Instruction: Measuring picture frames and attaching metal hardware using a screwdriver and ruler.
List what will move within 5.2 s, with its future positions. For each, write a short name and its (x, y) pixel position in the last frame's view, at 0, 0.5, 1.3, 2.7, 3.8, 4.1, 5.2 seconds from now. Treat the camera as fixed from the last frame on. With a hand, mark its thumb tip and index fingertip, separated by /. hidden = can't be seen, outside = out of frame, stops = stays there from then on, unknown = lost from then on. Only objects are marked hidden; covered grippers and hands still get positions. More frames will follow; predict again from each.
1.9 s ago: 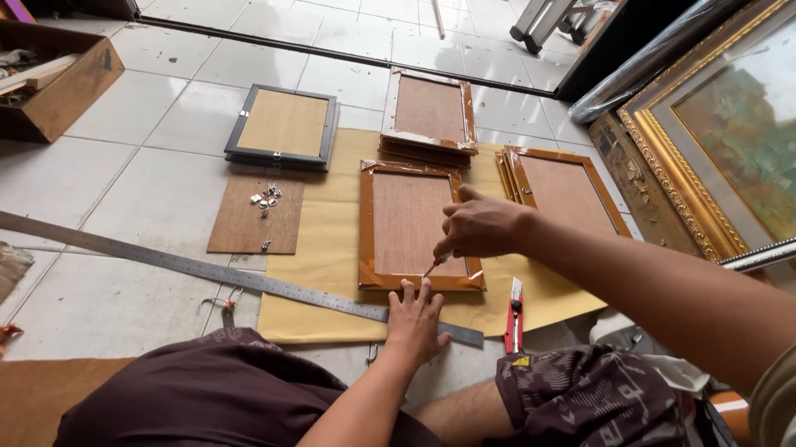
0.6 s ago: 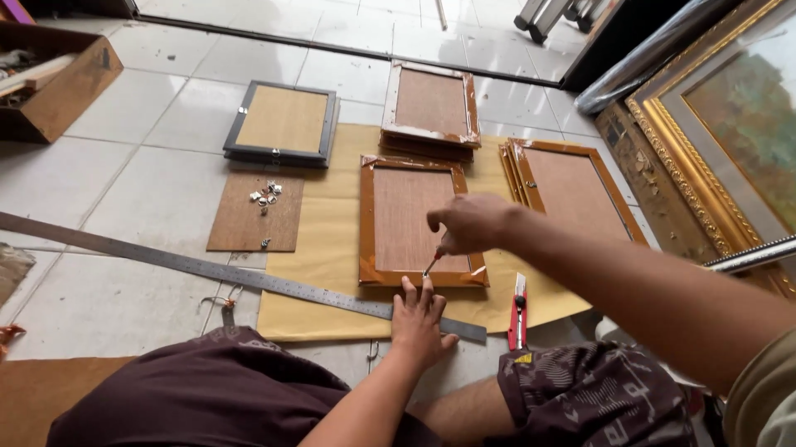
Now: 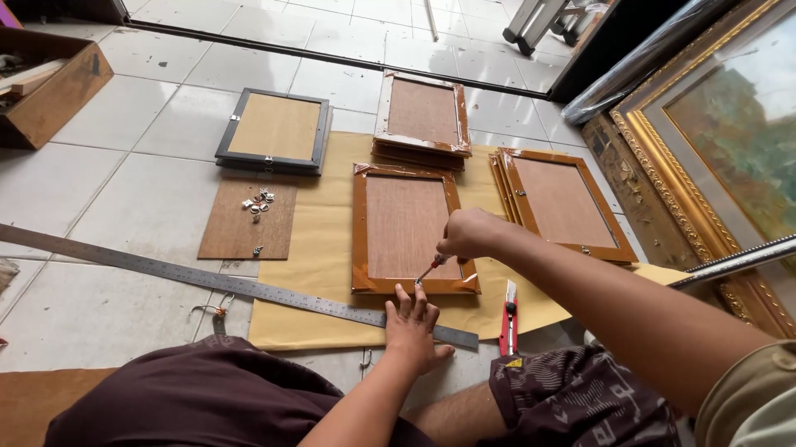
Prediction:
screwdriver with red collar: (438, 261) (437, 258) (439, 257) (497, 268) stops
brown wooden picture frame: (409, 227) (409, 227) (409, 227) (405, 228) (534, 184) (567, 178) (569, 196)
left hand: (449, 347)/(425, 305) (449, 348)/(427, 305) (448, 349)/(424, 303) (351, 260)/(333, 267) (505, 223)/(498, 229) (536, 215)/(519, 217) (524, 227)/(493, 208)
right hand: (445, 248)/(454, 258) (437, 262)/(436, 255) (439, 261)/(447, 254) (472, 278)/(475, 278) (607, 237)/(595, 233) (619, 238)/(621, 233) (612, 237)/(620, 246)

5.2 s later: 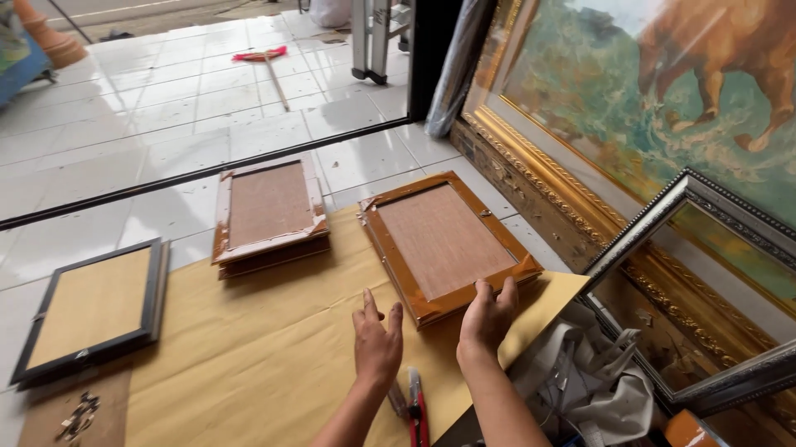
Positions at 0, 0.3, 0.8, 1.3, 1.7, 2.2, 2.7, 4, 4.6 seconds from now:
brown wooden picture frame: (269, 205) (269, 205) (269, 205) (269, 205) (269, 205) (269, 205) (269, 205) (259, 206) (172, 218)
left hand: (398, 305)/(365, 292) (278, 402)/(249, 362) outside/(210, 443) outside outside outside (232, 423)/(238, 425) (208, 255)/(209, 250) (67, 316)/(85, 290)
right hand: (486, 284)/(509, 280) (424, 303)/(458, 275) (337, 397)/(321, 350) outside outside outside (328, 362)/(329, 367) (323, 220)/(331, 212) (282, 272)/(276, 261)

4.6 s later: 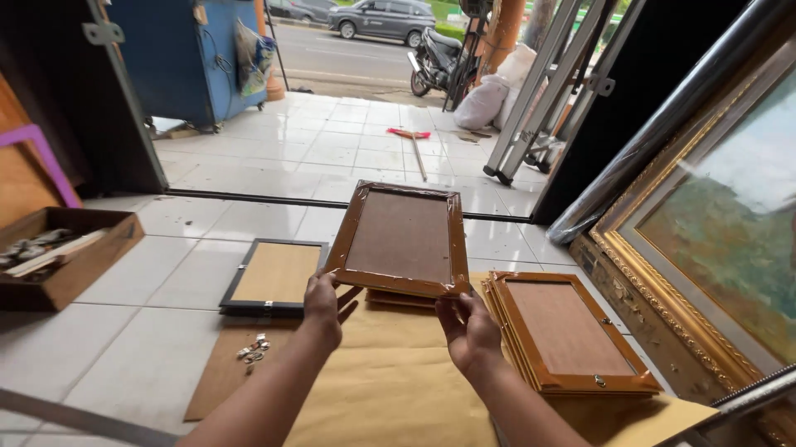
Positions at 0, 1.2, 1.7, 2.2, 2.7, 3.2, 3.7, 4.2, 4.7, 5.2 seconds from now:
brown wooden picture frame: (402, 236) (379, 391) (380, 399) stops
left hand: (328, 278)/(332, 266) (300, 380)/(295, 408) (311, 410)/(286, 394) (321, 443)/(299, 400) stops
right hand: (465, 298)/(459, 289) (464, 409)/(466, 424) (460, 421)/(480, 412) (464, 422)/(487, 404) (461, 423)/(485, 403) stops

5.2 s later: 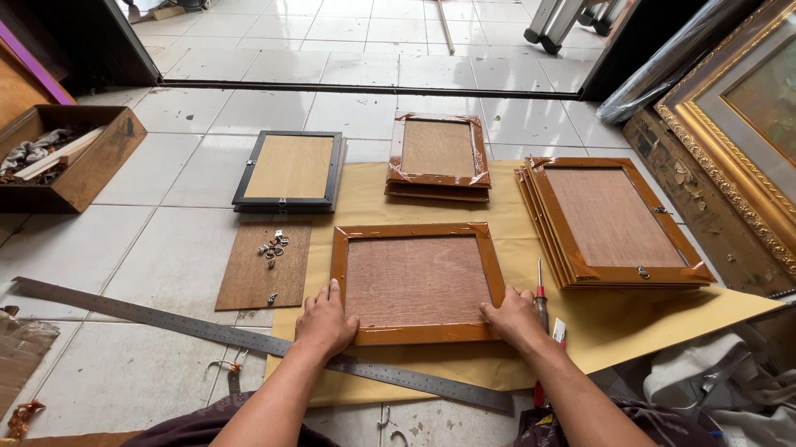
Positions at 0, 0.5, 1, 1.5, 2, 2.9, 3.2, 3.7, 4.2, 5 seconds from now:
left hand: (354, 319)/(332, 284) (354, 318)/(332, 283) (353, 316)/(329, 280) (363, 281)/(361, 291) (232, 282)/(227, 313) (277, 308)/(284, 306) (280, 296)/(283, 288) (260, 281)/(273, 278) (255, 284)/(273, 277) (260, 292)/(278, 283)
right hand: (482, 306)/(507, 289) (481, 305)/(506, 289) (482, 302)/(508, 282) (479, 308)/(501, 283) (474, 317)/(481, 278) (292, 289)/(282, 284) (285, 294)/(287, 293) (249, 278)/(265, 265) (294, 240)/(296, 233) (300, 250)/(308, 244)

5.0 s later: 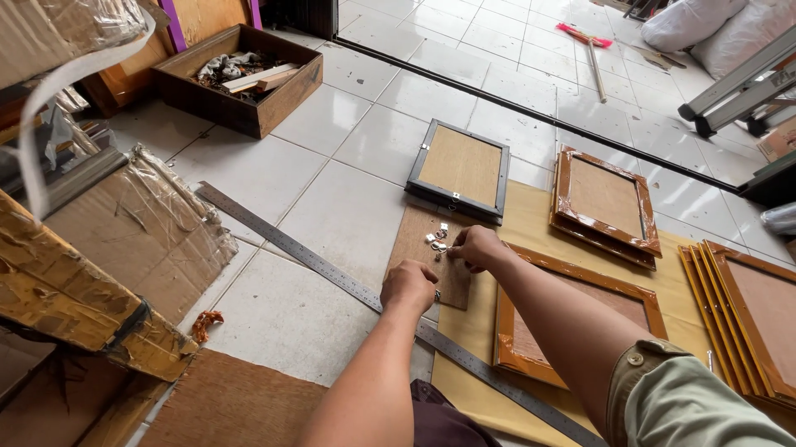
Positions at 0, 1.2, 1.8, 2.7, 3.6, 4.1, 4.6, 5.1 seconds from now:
brown wooden picture frame: (585, 313) (585, 313) (582, 329) (605, 334) (575, 332) (612, 335) (618, 328) (624, 326)
left hand: (421, 287)/(437, 283) (470, 318)/(465, 314) (511, 329)/(497, 343) (545, 346)/(525, 357) (537, 351)/(534, 370) (536, 314)/(533, 333) (544, 342)/(538, 366) (538, 327)/(527, 346)
right hand: (450, 254)/(456, 251) (586, 334)/(581, 345) (667, 378)/(656, 388) (678, 373)/(666, 384) (644, 370)/(642, 379) (661, 407)/(654, 421) (665, 386)/(653, 396) (685, 382)/(669, 392)

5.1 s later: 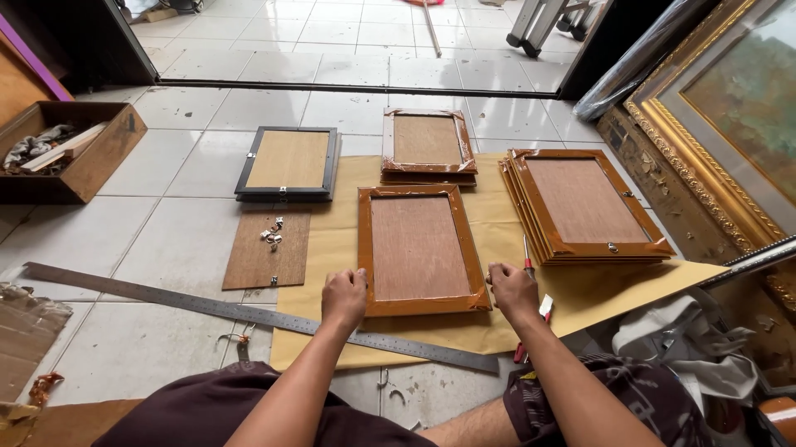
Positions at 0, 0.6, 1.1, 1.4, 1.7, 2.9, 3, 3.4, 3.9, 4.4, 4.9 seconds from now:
long steel ruler: (252, 315) (252, 315) (250, 317) (231, 312) (217, 300) (228, 299) (228, 299) (228, 294) (230, 285) stops
small metal hanger: hidden hidden hidden hidden hidden hidden hidden hidden hidden (480, 310) (484, 340)
left hand: (363, 272)/(365, 291) (374, 303)/(383, 309) (401, 344)/(394, 335) (378, 341)/(363, 339) (352, 326)/(336, 326) (350, 311)/(354, 293) (352, 312)/(356, 295) (349, 303)/(357, 292) (350, 295)/(359, 292) (346, 294)/(358, 285) (362, 290)/(354, 280)
right hand: (490, 270)/(487, 283) (430, 337)/(448, 345) (442, 370)/(451, 355) (442, 352)/(454, 339) (466, 323)/(470, 333) (484, 296)/(488, 302) (485, 293)/(488, 300) (488, 292)/(492, 299) (488, 292)/(491, 300) (486, 311)/(483, 315) (516, 293)/(508, 286)

